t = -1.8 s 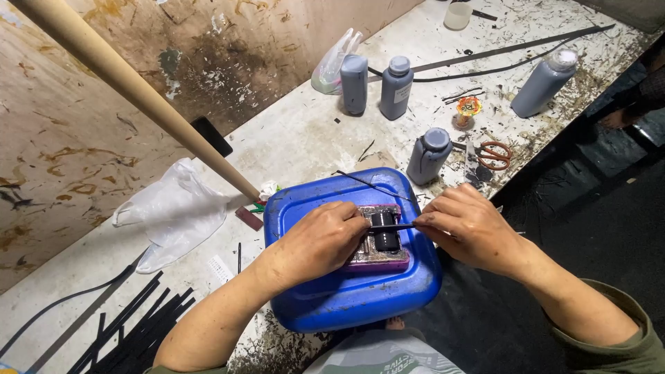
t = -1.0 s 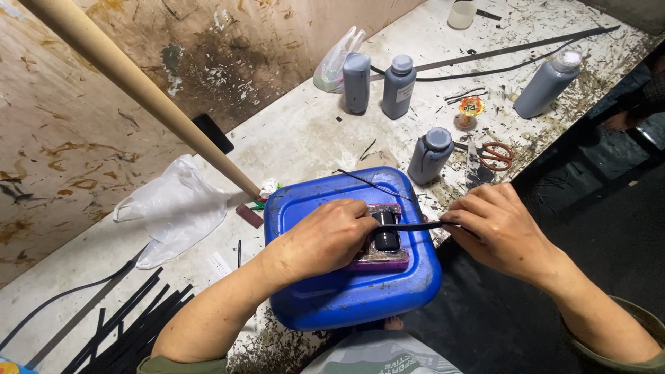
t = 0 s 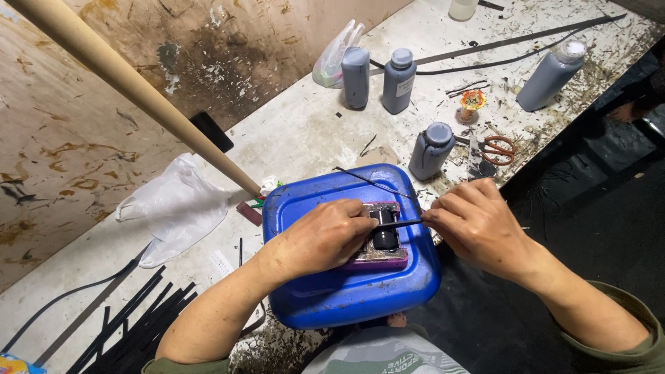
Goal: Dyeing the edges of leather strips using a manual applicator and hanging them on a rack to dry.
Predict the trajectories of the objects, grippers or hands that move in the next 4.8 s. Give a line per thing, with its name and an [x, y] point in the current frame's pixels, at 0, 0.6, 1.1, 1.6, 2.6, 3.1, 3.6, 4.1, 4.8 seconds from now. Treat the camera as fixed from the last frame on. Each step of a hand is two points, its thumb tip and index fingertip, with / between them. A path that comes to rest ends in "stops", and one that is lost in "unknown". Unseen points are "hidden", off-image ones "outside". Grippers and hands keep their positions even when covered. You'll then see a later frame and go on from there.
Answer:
long black leather strip: [395, 223] [411, 223] [386, 227] [397, 226] [409, 225] [387, 230] [404, 230] [415, 229] [385, 234]
left hand: [364, 233]/[367, 235] [369, 232]/[373, 231] [363, 236]/[366, 238] [364, 237]/[370, 237] [371, 237]/[379, 231] [365, 238]/[380, 233] [364, 237]/[378, 232] [371, 239]/[381, 233] [365, 240]/[377, 239]
right hand: [426, 217]/[429, 217] [483, 212]/[480, 214] [398, 225]/[396, 219] [420, 221]/[420, 221] [458, 234]/[460, 215] [394, 226]/[399, 227] [435, 226]/[438, 225] [483, 220]/[481, 222] [394, 230]/[396, 230]

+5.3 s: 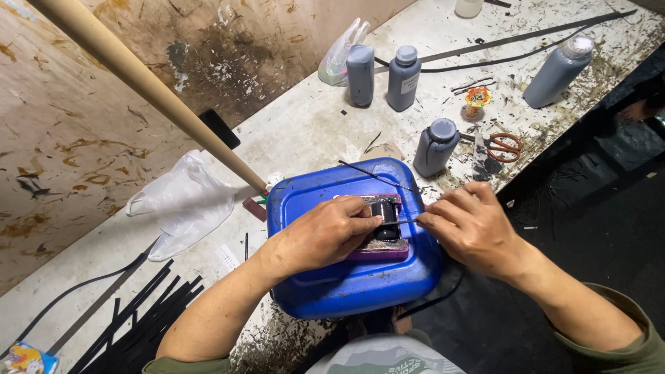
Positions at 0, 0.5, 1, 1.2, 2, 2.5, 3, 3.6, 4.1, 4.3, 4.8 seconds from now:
long black leather strip: [399, 222] [417, 224] [425, 222] [431, 222] [385, 222] [387, 224] [414, 223] [446, 227] [410, 234] [384, 228] [385, 228]
right hand: [420, 218]/[420, 218] [469, 220]/[468, 219] [487, 217]/[485, 218] [500, 215]/[501, 220] [395, 222]/[393, 215] [393, 222]/[400, 220] [448, 217]/[450, 219] [497, 223]/[503, 224] [425, 232]/[426, 220] [398, 228]/[395, 229] [395, 224]/[396, 224]

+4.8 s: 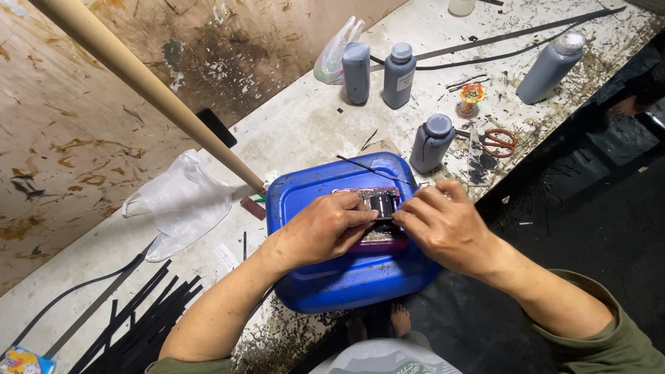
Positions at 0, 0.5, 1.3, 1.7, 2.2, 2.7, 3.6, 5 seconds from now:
long black leather strip: [386, 219] [420, 216] [449, 218] [398, 225] [384, 218] [406, 217] [430, 217] [424, 210]
left hand: [368, 226]/[377, 223] [366, 223]/[373, 223] [373, 226]/[381, 219] [368, 224]/[375, 224] [370, 225]/[377, 225] [369, 223]/[377, 222] [380, 220]/[374, 229] [397, 218]/[389, 223]
right hand: [395, 214]/[396, 215] [450, 213]/[453, 215] [486, 216]/[490, 217] [411, 225]/[410, 216] [392, 217]/[394, 217] [428, 215]/[430, 217] [460, 209]/[453, 213] [462, 200]/[470, 212]

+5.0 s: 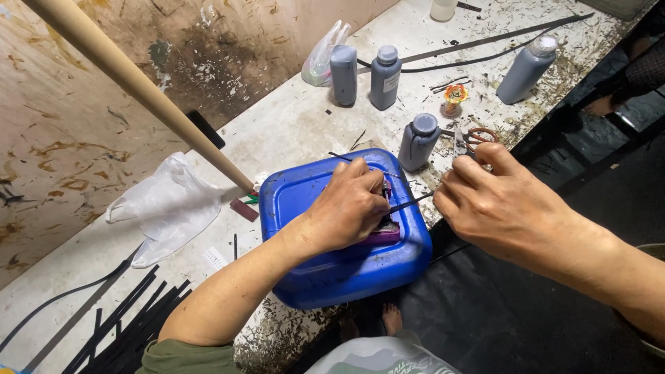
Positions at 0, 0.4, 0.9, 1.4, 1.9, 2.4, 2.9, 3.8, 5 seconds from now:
long black leather strip: [416, 201] [406, 203] [440, 203] [470, 246] [447, 296] [434, 320] [443, 368] outside outside
left hand: [390, 210]/[382, 215] [387, 213]/[389, 214] [391, 208]/[380, 220] [387, 265]/[355, 221] [378, 258]/[331, 232] [426, 344]/[417, 334] outside outside outside
right hand: [451, 188]/[460, 200] [434, 193]/[441, 201] [484, 208]/[483, 213] [513, 253]/[516, 258] [479, 306]/[477, 302] [460, 326]/[462, 329] [456, 369]/[461, 373] outside outside

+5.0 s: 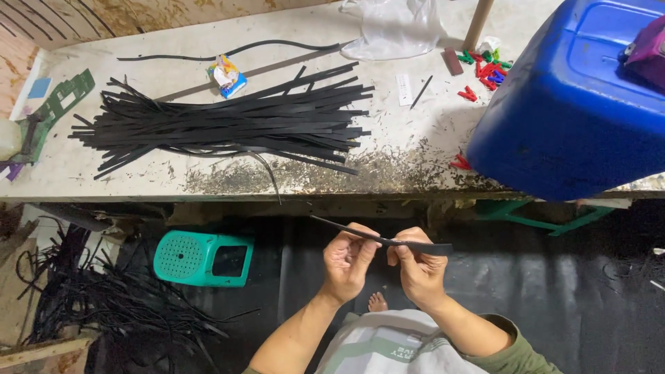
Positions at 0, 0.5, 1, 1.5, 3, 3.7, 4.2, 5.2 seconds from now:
long black leather strip: [395, 243] [395, 231] [391, 250] [385, 255] [357, 288] [351, 285] stops
left hand: [373, 242]/[377, 239] [383, 233]/[386, 237] [338, 248]/[345, 249] [365, 261]/[370, 263] [347, 298]/[353, 305] [326, 294]/[330, 295] [348, 299]/[348, 299] [347, 291]/[350, 296]
right hand: [399, 246]/[395, 245] [418, 231]/[405, 240] [413, 252]/[410, 252] [398, 257]/[391, 253] [373, 288]/[370, 288] [396, 277]/[390, 271] [379, 283]/[376, 280] [375, 280]/[372, 276]

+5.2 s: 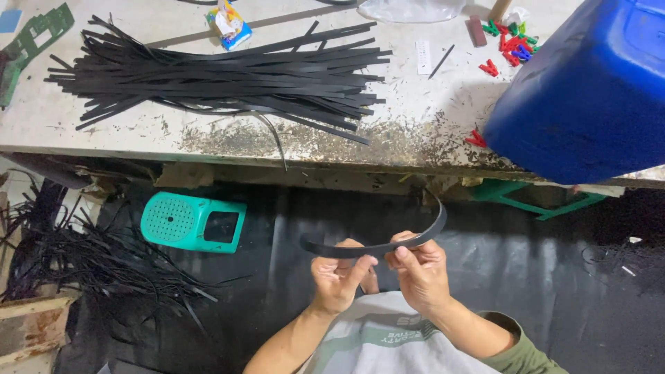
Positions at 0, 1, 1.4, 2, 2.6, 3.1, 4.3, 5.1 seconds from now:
long black leather strip: [378, 249] [379, 250] [375, 247] [374, 243] [377, 241] [382, 238] [372, 237] [365, 214]
left hand: [374, 258]/[376, 264] [358, 259]/[365, 267] [337, 260]/[346, 266] [343, 256]/[351, 265] [351, 259]/[356, 261] [336, 266]/[315, 260] [284, 264]/[279, 267] [283, 260]/[282, 278]
right hand: [399, 249]/[396, 245] [397, 250]/[395, 247] [419, 237]/[415, 230] [426, 226]/[425, 222] [408, 234]/[406, 229] [442, 218]/[442, 214] [479, 205]/[479, 200] [486, 169]/[496, 182]

